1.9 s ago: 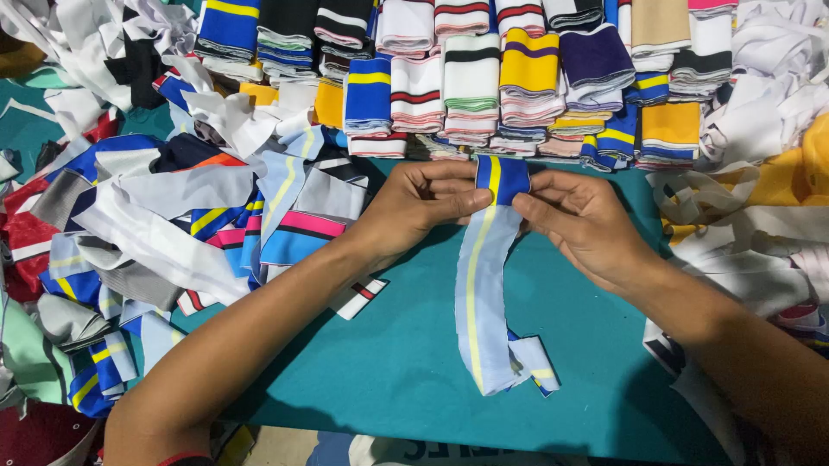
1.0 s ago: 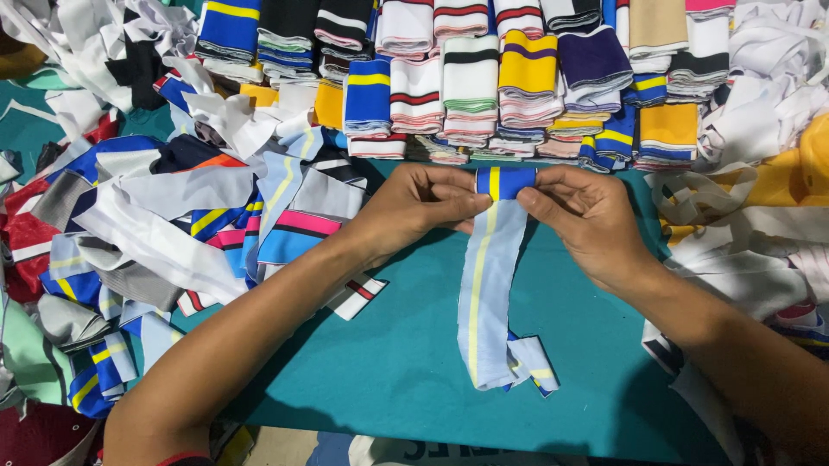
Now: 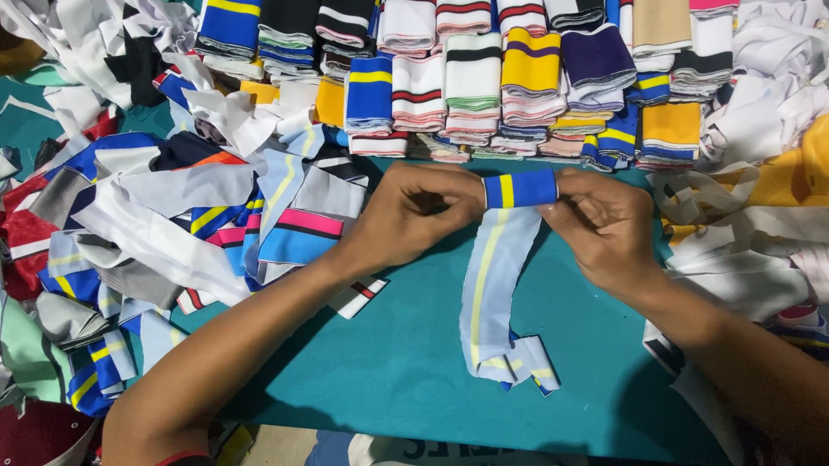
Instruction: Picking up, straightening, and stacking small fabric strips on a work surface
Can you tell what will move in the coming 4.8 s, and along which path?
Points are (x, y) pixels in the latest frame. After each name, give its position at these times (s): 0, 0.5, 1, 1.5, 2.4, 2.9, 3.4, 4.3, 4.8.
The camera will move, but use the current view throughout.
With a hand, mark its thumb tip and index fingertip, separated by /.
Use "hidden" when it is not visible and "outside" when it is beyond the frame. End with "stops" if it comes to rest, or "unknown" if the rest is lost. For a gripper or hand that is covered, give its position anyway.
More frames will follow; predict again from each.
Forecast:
left hand: (487, 203)/(504, 186) (482, 207)/(503, 225) (481, 198)/(503, 166) (487, 199)/(497, 191) (491, 210)/(496, 192) (488, 199)/(495, 186) (493, 208)/(507, 203) (488, 190)/(502, 183) (491, 212)/(497, 198)
right hand: (542, 199)/(538, 190) (543, 198)/(528, 224) (544, 200)/(528, 222) (556, 199)/(538, 183) (525, 200)/(520, 186) (523, 202)/(515, 186) (523, 195)/(516, 188) (517, 205)/(506, 201) (525, 199)/(518, 186)

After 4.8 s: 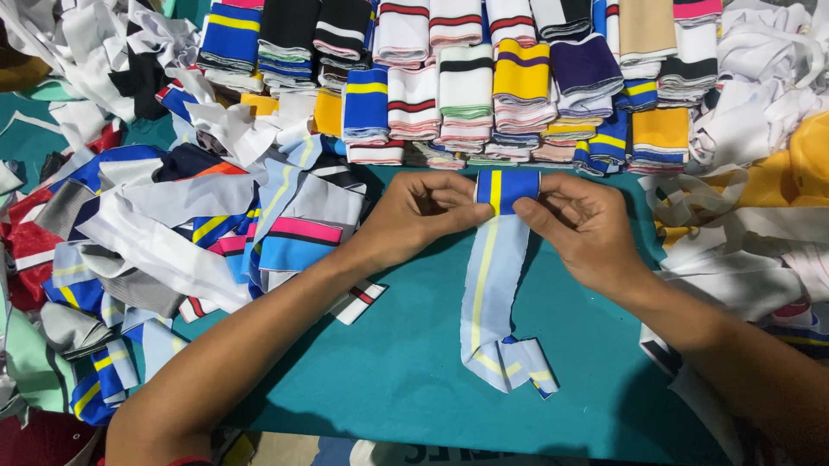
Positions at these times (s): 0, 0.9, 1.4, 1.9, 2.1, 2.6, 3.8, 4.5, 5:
left hand: (485, 215)/(491, 201) (470, 201)/(484, 192) (469, 201)/(489, 203) (480, 212)/(489, 185) (476, 206)/(487, 182) (475, 204)/(485, 181) (483, 204)/(493, 194) (491, 227)/(498, 191) (484, 219)/(492, 185)
right hand: (517, 201)/(511, 189) (525, 203)/(515, 197) (533, 203)/(510, 214) (541, 208)/(523, 175) (534, 214)/(524, 158) (531, 206)/(521, 154) (504, 223)/(498, 212) (522, 208)/(512, 197) (514, 212)/(505, 203)

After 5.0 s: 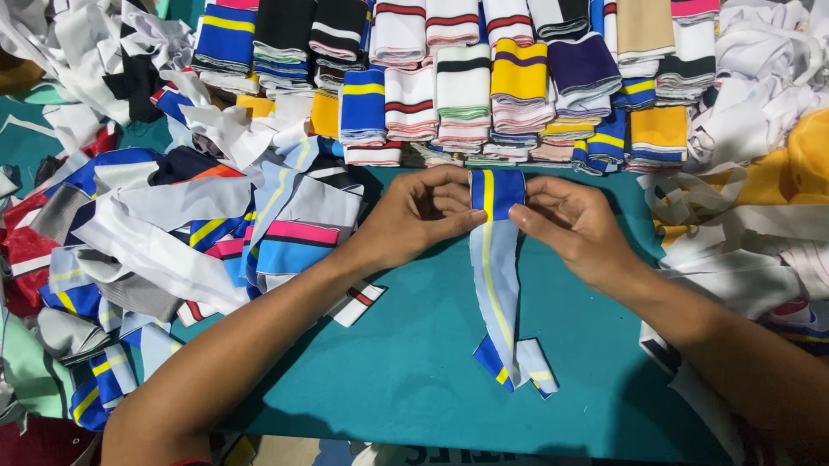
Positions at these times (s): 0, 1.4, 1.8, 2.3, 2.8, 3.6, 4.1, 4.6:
left hand: (481, 220)/(489, 185) (490, 218)/(500, 200) (479, 212)/(491, 201) (472, 217)/(492, 214) (473, 215)/(486, 204) (483, 212)/(489, 163) (483, 215)/(490, 191) (479, 201)/(480, 185)
right hand: (511, 212)/(503, 203) (519, 209)/(510, 196) (519, 212)/(509, 198) (527, 210)/(511, 226) (530, 214)/(505, 221) (508, 224)/(500, 208) stops

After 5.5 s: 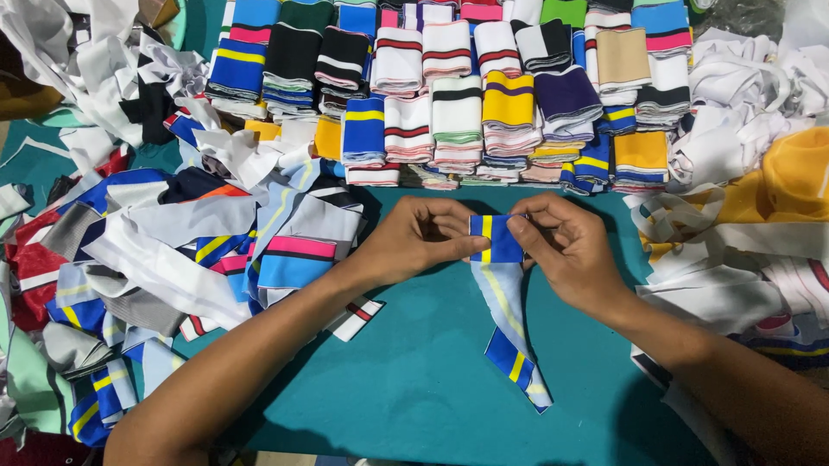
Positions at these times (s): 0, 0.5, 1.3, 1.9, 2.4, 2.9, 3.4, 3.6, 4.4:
blue fabric strip with yellow stripe: (499, 281) (478, 265) (484, 277) (483, 269) (484, 267) (484, 279) (483, 277) (490, 272) (489, 268)
left hand: (486, 245)/(491, 231) (466, 203)/(470, 196) (480, 237)/(490, 219) (482, 235)/(486, 210) (472, 228)/(481, 210) (459, 228)/(475, 218) (461, 225)/(479, 216) (473, 228)/(483, 202) (475, 233)/(480, 205)
right hand: (511, 223)/(505, 215) (506, 235)/(500, 211) (515, 219)/(508, 213) (502, 225)/(496, 214) (506, 228)/(501, 208) (517, 232)/(508, 228) (525, 222)/(506, 227) (504, 235)/(501, 212) (503, 233)/(508, 186)

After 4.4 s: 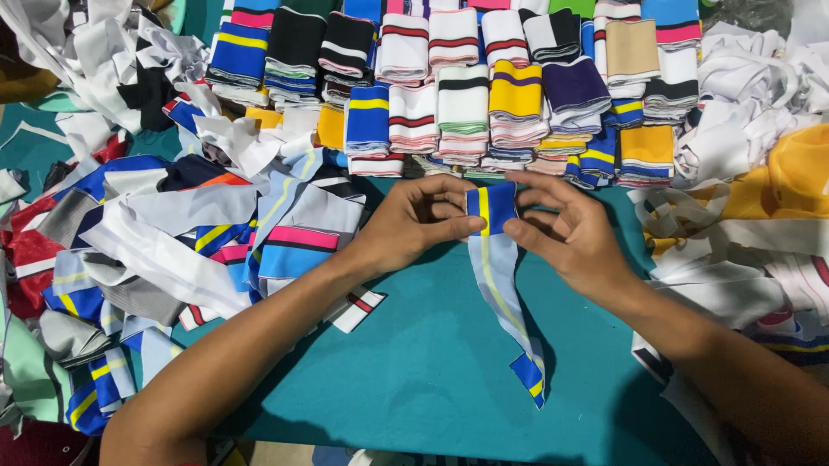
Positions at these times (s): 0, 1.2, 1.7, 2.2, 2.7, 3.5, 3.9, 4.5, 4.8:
left hand: (481, 226)/(485, 198) (472, 212)/(481, 200) (481, 217)/(490, 203) (483, 222)/(490, 203) (471, 214)/(484, 204) (466, 218)/(484, 210) (460, 216)/(487, 210) (478, 221)/(486, 195) (480, 219)/(488, 194)
right hand: (508, 226)/(514, 179) (511, 219)/(505, 202) (513, 218)/(507, 201) (513, 218)/(503, 205) (511, 219)/(503, 204) (519, 222)/(510, 225) (532, 220)/(507, 222) (525, 209)/(505, 182) (507, 218)/(496, 215)

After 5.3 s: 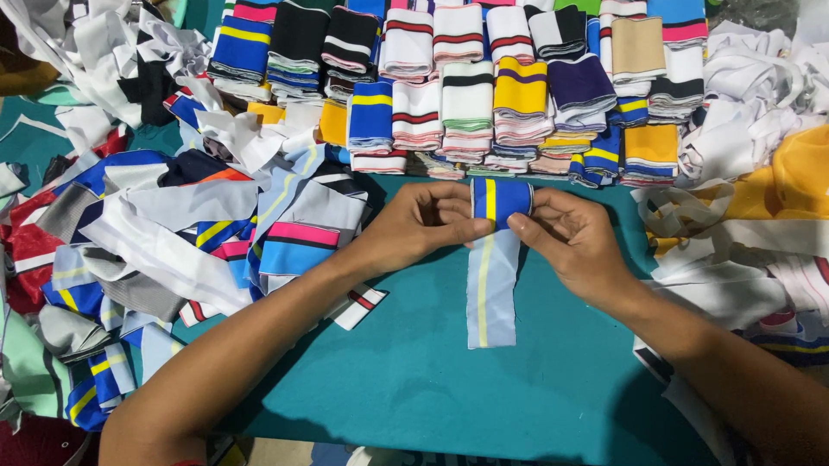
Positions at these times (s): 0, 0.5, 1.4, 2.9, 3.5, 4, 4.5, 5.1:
blue fabric strip with yellow stripe: (494, 250) (495, 241) (496, 246) (496, 218) (499, 230) (500, 229) (498, 227) (504, 212)
left hand: (488, 229)/(495, 206) (477, 217)/(489, 196) (469, 217)/(486, 189) (479, 221)/(489, 196) (473, 213)/(494, 186) (484, 230)/(494, 207) (482, 215)/(488, 203) (483, 226)/(488, 201)
right hand: (511, 218)/(502, 209) (515, 218)/(504, 202) (513, 234)/(512, 211) (516, 216)/(509, 194) (537, 213)/(524, 213) (508, 234)/(512, 197) (509, 229)/(512, 178) (514, 215)/(506, 205)

